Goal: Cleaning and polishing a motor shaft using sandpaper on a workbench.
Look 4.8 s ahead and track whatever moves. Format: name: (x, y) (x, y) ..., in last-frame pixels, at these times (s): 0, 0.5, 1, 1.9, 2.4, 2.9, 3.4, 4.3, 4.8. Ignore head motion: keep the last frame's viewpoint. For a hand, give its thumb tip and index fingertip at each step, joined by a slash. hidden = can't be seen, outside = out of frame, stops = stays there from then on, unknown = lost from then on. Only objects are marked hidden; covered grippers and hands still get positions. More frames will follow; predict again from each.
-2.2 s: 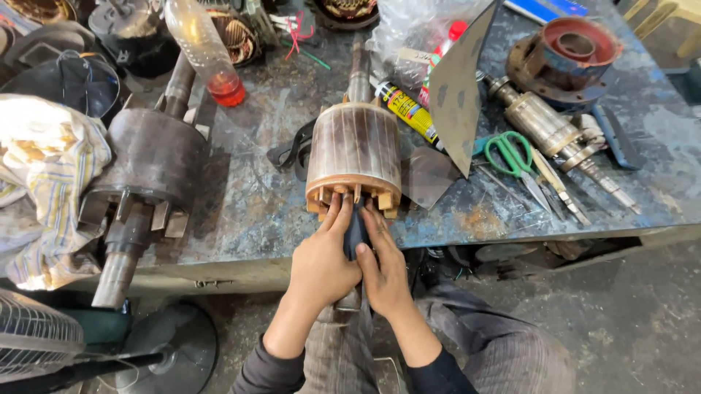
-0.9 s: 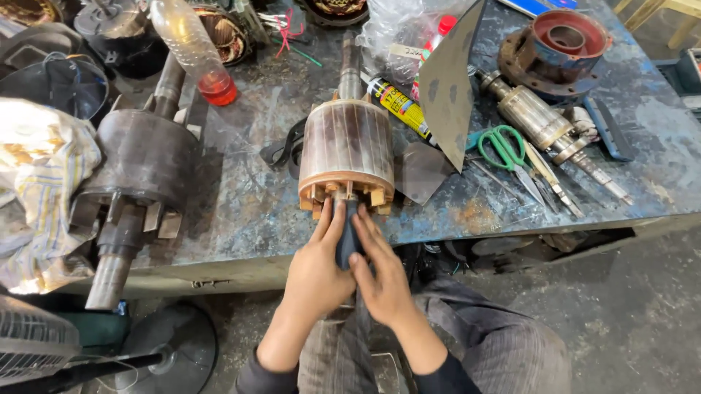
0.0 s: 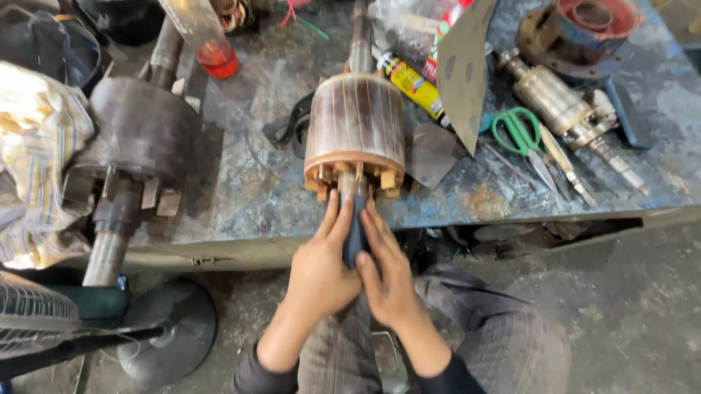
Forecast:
small dark gray sandpaper piece: (355, 233) (356, 228) (359, 221) (356, 221) (359, 218) (354, 197) (361, 214) (355, 223) (360, 212)
left hand: (358, 257)/(348, 194) (360, 251)/(349, 189) (362, 245)/(353, 182) (361, 251)/(353, 185) (366, 234)/(353, 172) (375, 224)/(359, 175) (365, 244)/(353, 180) (357, 247)/(347, 187) (363, 241)/(353, 182)
right hand: (361, 252)/(363, 211) (361, 248)/(365, 204) (364, 242)/(368, 199) (364, 242)/(362, 202) (367, 233)/(368, 193) (380, 222)/(377, 189) (369, 234)/(365, 194) (354, 256)/(362, 203) (362, 247)/(368, 200)

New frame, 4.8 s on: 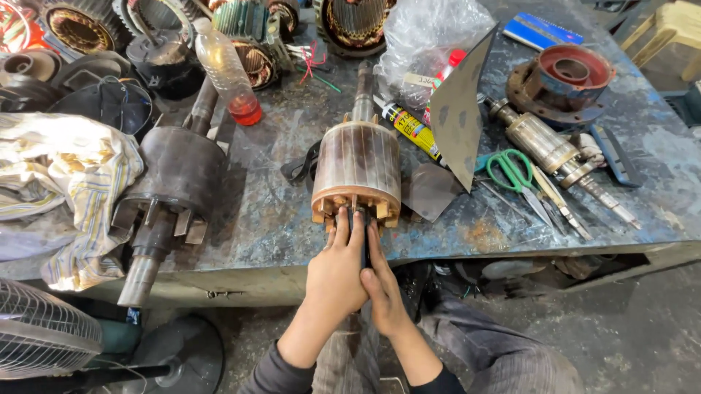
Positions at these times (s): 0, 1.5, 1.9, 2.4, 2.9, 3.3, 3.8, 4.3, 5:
small dark gray sandpaper piece: (364, 239) (373, 236) (374, 252) (371, 247) (367, 246) (370, 277) (368, 266) (359, 250) (350, 264)
left hand: (367, 266)/(358, 212) (368, 265)/(366, 209) (365, 275)/(366, 225) (364, 272)/(364, 218) (363, 270)/(361, 217) (356, 296)/(364, 238) (358, 288)/(360, 231) (370, 268)/(355, 216) (364, 283)/(343, 231)
right hand: (365, 268)/(371, 228) (373, 260)/(378, 224) (373, 279)/(376, 237) (369, 275)/(372, 229) (367, 268)/(372, 229) (369, 296)/(373, 251) (365, 290)/(370, 241) (354, 272)/(365, 227) (331, 293)/(352, 241)

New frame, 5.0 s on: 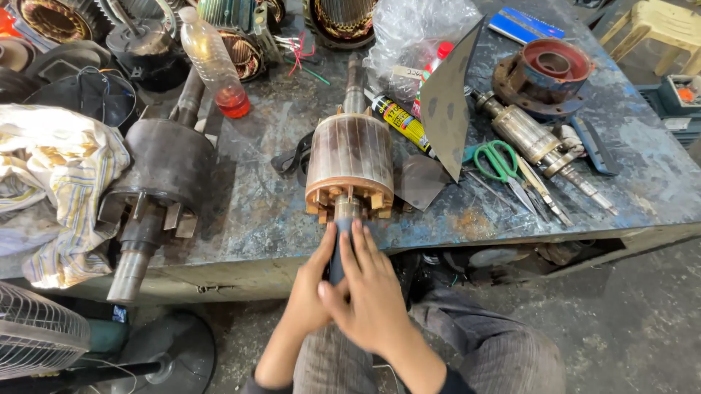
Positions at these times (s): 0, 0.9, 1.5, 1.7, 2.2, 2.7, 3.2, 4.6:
small dark gray sandpaper piece: (340, 253) (343, 225) (338, 235) (338, 230) (345, 229) (346, 223) (350, 222) (352, 231)
left hand: (354, 271)/(333, 221) (355, 243)/(336, 204) (351, 256)/(330, 214) (351, 252)/(333, 209) (354, 251)/(335, 211) (356, 242)/(338, 205) (361, 238)/(339, 199) (364, 249)/(342, 207)
right hand: (322, 281)/(342, 231) (330, 256)/(347, 209) (315, 279)/(337, 228) (314, 270)/(337, 223) (320, 272)/(340, 222) (337, 254)/(346, 212) (348, 245)/(354, 209) (353, 260)/(355, 221)

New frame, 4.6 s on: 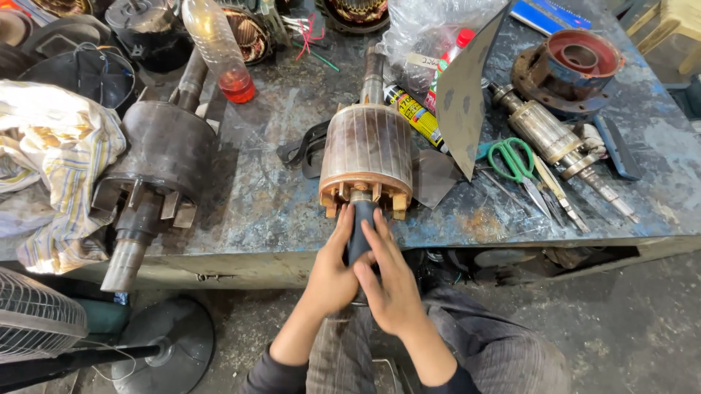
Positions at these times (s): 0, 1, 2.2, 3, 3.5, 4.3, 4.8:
small dark gray sandpaper piece: (360, 231) (358, 224) (362, 253) (361, 223) (361, 224) (369, 246) (367, 244)
left hand: (372, 250)/(350, 205) (367, 245)/(348, 200) (372, 273)/(356, 220) (372, 243)/(353, 198) (368, 245)/(351, 201) (377, 272)/(368, 215) (377, 270)/(370, 214)
right hand: (360, 263)/(364, 220) (353, 256)/(359, 216) (363, 286)/(369, 242) (352, 257)/(365, 215) (360, 259)/(365, 217) (380, 278)/(375, 241) (381, 272)/(378, 235)

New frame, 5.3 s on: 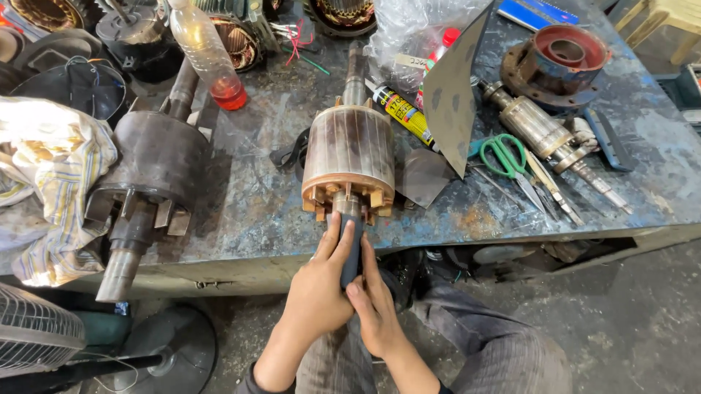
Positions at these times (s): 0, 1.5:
motor rotor with copper-colored end ring and steel shaft: (349, 160) (288, 159)
small dark gray sandpaper piece: (352, 251) (280, 243)
left hand: (359, 278)/(353, 222) (290, 265)/(277, 212)
right hand: (352, 280)/(366, 235) (268, 279)/(292, 226)

